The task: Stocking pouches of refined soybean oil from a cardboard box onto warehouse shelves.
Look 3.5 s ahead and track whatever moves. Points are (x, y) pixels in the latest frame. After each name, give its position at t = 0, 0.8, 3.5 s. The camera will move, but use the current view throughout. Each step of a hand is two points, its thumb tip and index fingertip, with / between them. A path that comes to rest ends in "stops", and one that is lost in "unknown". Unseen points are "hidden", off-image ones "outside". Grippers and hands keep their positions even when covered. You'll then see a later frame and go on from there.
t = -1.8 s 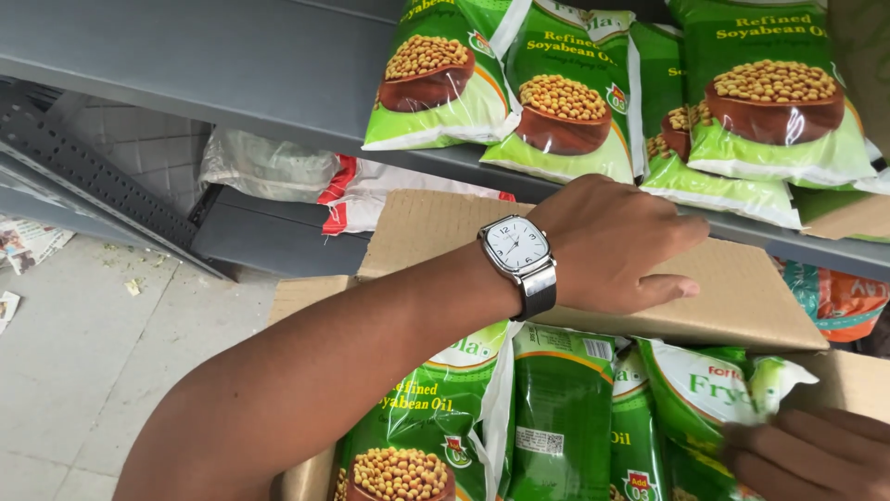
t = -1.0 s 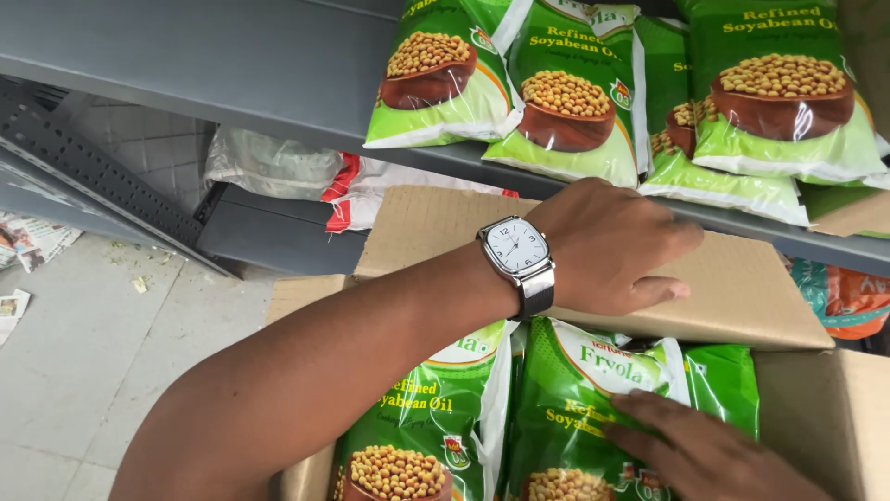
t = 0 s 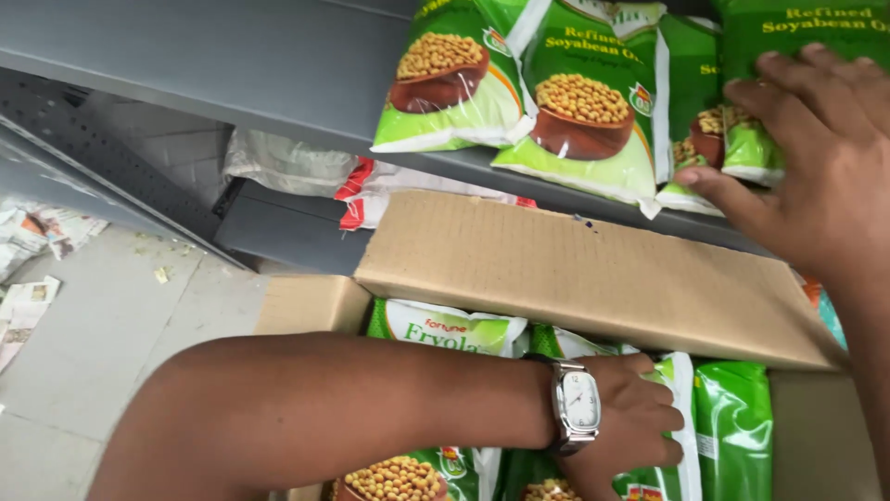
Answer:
green soybean oil pouch: (535, 466) (567, 374) (560, 441)
green soybean oil pouch: (800, 77) (833, 71) (865, 285)
left hand: outside/(675, 465) (617, 474)/(588, 436) (844, 244)/(803, 305)
right hand: (681, 180)/(739, 99) (796, 155)/(838, 141) (817, 378)/(835, 384)

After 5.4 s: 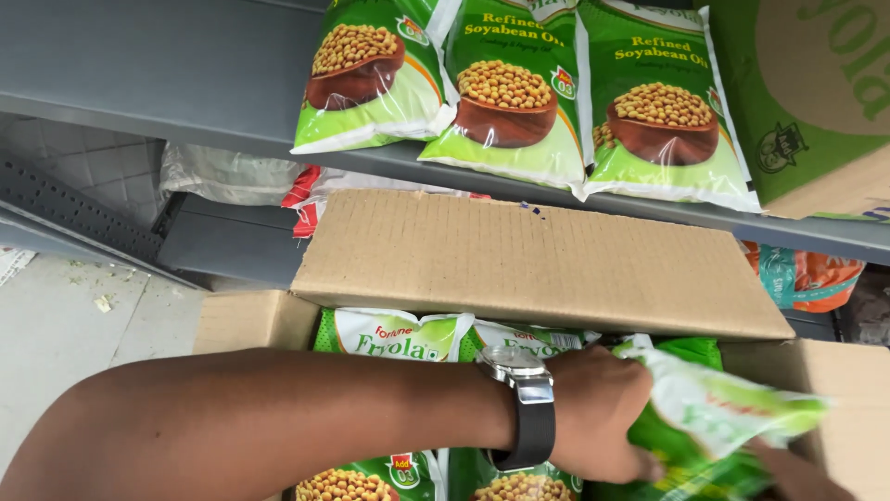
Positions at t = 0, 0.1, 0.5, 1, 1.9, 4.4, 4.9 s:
green soybean oil pouch: (517, 466) (516, 472) (507, 473) (511, 458) (490, 435) stops
green soybean oil pouch: (661, 106) (661, 106) (661, 106) (661, 106) (708, 62) (723, 461) (617, 467)
left hand: (665, 480)/(619, 406) (641, 476)/(621, 413) (595, 438)/(619, 356) (599, 445)/(612, 368) (717, 317)/(669, 250) outside/(631, 374) (632, 450)/(685, 349)

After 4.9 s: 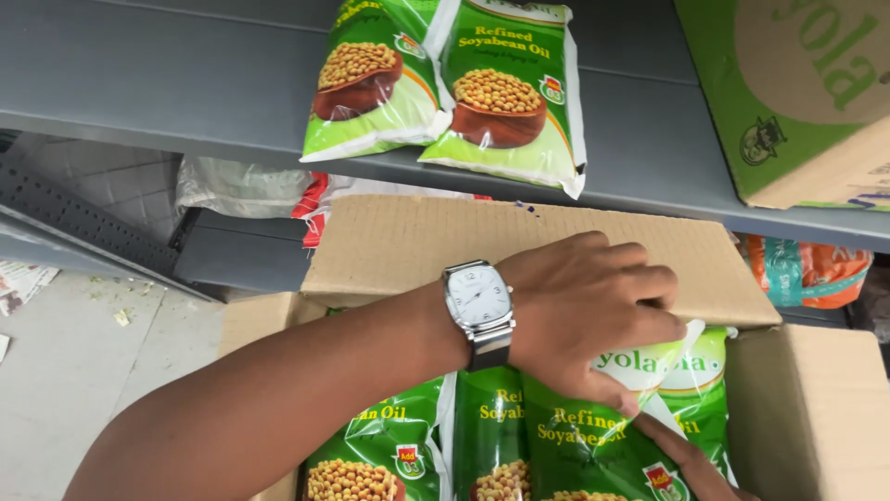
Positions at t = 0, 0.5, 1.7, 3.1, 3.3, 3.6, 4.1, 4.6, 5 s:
green soybean oil pouch: (605, 434) (595, 428) (594, 396) stops
green soybean oil pouch: (503, 95) (503, 95) (546, 70) (608, 82) (582, 77) (546, 73) (499, 38) (616, 104) (621, 113)
left hand: (624, 426)/(671, 333) (624, 399)/(660, 331) (631, 326)/(614, 300) (686, 235)/(554, 223) (561, 81)/(606, 104) (515, 65)/(600, 70) (555, 95)/(558, 77) (658, 187)/(679, 124) (648, 185)/(679, 116)

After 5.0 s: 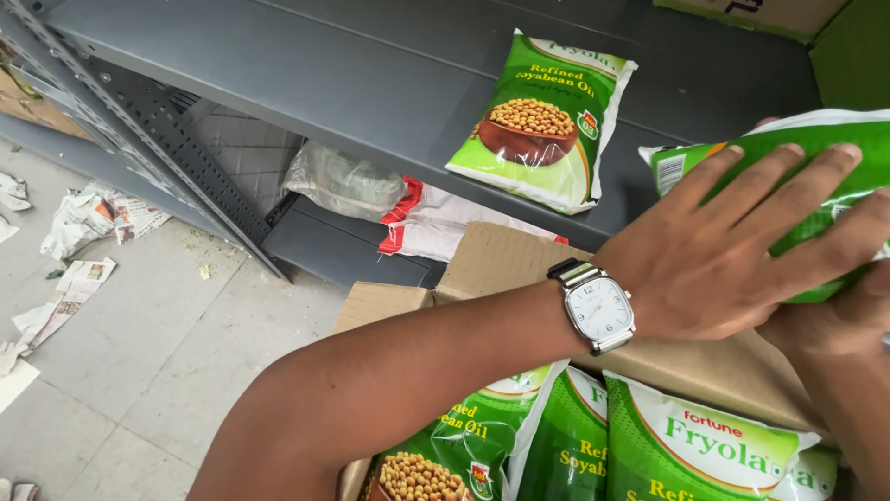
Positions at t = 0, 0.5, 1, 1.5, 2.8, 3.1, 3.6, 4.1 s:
green soybean oil pouch: (793, 195) (812, 197) (814, 209) (746, 227) (777, 219) (757, 221) (756, 207) (849, 218)
left hand: (801, 268)/(872, 212) (773, 305)/(866, 179) (824, 373)/(863, 202) (805, 212)/(754, 135) (768, 291)/(743, 156) (764, 229)/(740, 182) (759, 170)/(768, 165) outside/(864, 175)
right hand: (839, 242)/(775, 165) (876, 211)/(792, 166) outside/(789, 162) (769, 271)/(727, 195) outside/(815, 136) outside/(802, 136) outside/(731, 141) outside/(795, 197)

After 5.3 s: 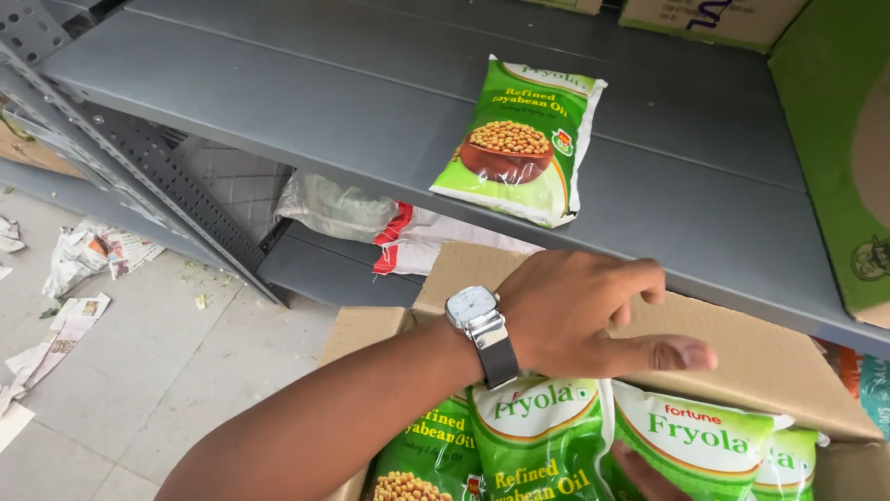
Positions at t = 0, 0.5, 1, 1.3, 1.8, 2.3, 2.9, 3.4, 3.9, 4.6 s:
green soybean oil pouch: hidden (555, 443) (554, 450) (551, 458) (554, 455) (552, 460) (544, 457) stops
green soybean oil pouch: (520, 139) (520, 139) (520, 139) (520, 139) (515, 122) (577, 117) (650, 114) (653, 179) (656, 254) (682, 290)
left hand: (709, 367)/(632, 313) (628, 446)/(619, 363) (631, 448)/(658, 353) (642, 444)/(662, 351) (650, 455)/(648, 361) (656, 453)/(645, 359) (667, 412)/(616, 314) (669, 402)/(599, 292) (640, 348)/(630, 224) (621, 411)/(648, 251)

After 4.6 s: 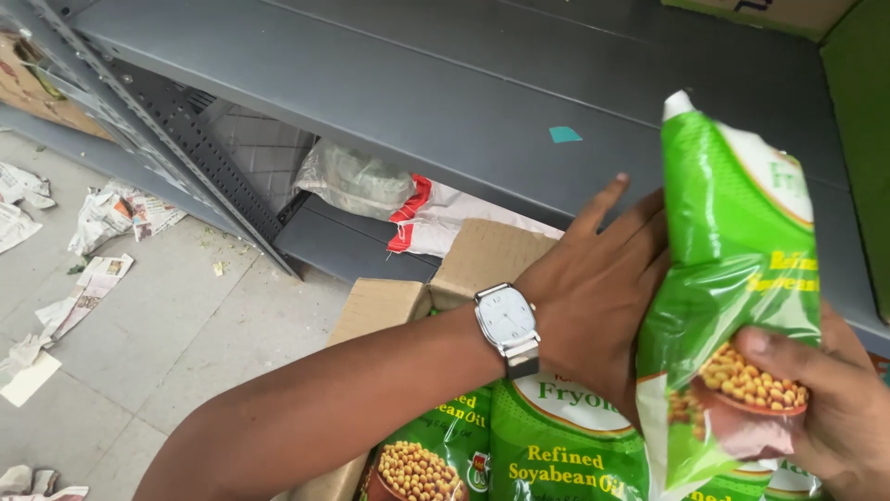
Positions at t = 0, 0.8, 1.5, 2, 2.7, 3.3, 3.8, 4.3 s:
green soybean oil pouch: (730, 292) (733, 287) (729, 314) (738, 308) (722, 331) (648, 431) (467, 441) (468, 442)
left hand: (656, 411)/(700, 249) (734, 299)/(713, 192) (713, 235)/(685, 193) (733, 362)/(697, 183) (770, 284)/(692, 190) (725, 274)/(676, 264) (738, 289)/(687, 278) (738, 339)/(701, 305)
right hand: (759, 343)/(720, 295) (682, 355)/(727, 252) (690, 363)/(725, 252) (727, 347)/(731, 267) (763, 336)/(730, 288) (656, 457)/(664, 387) (515, 479)/(546, 382) (602, 487)/(586, 427)

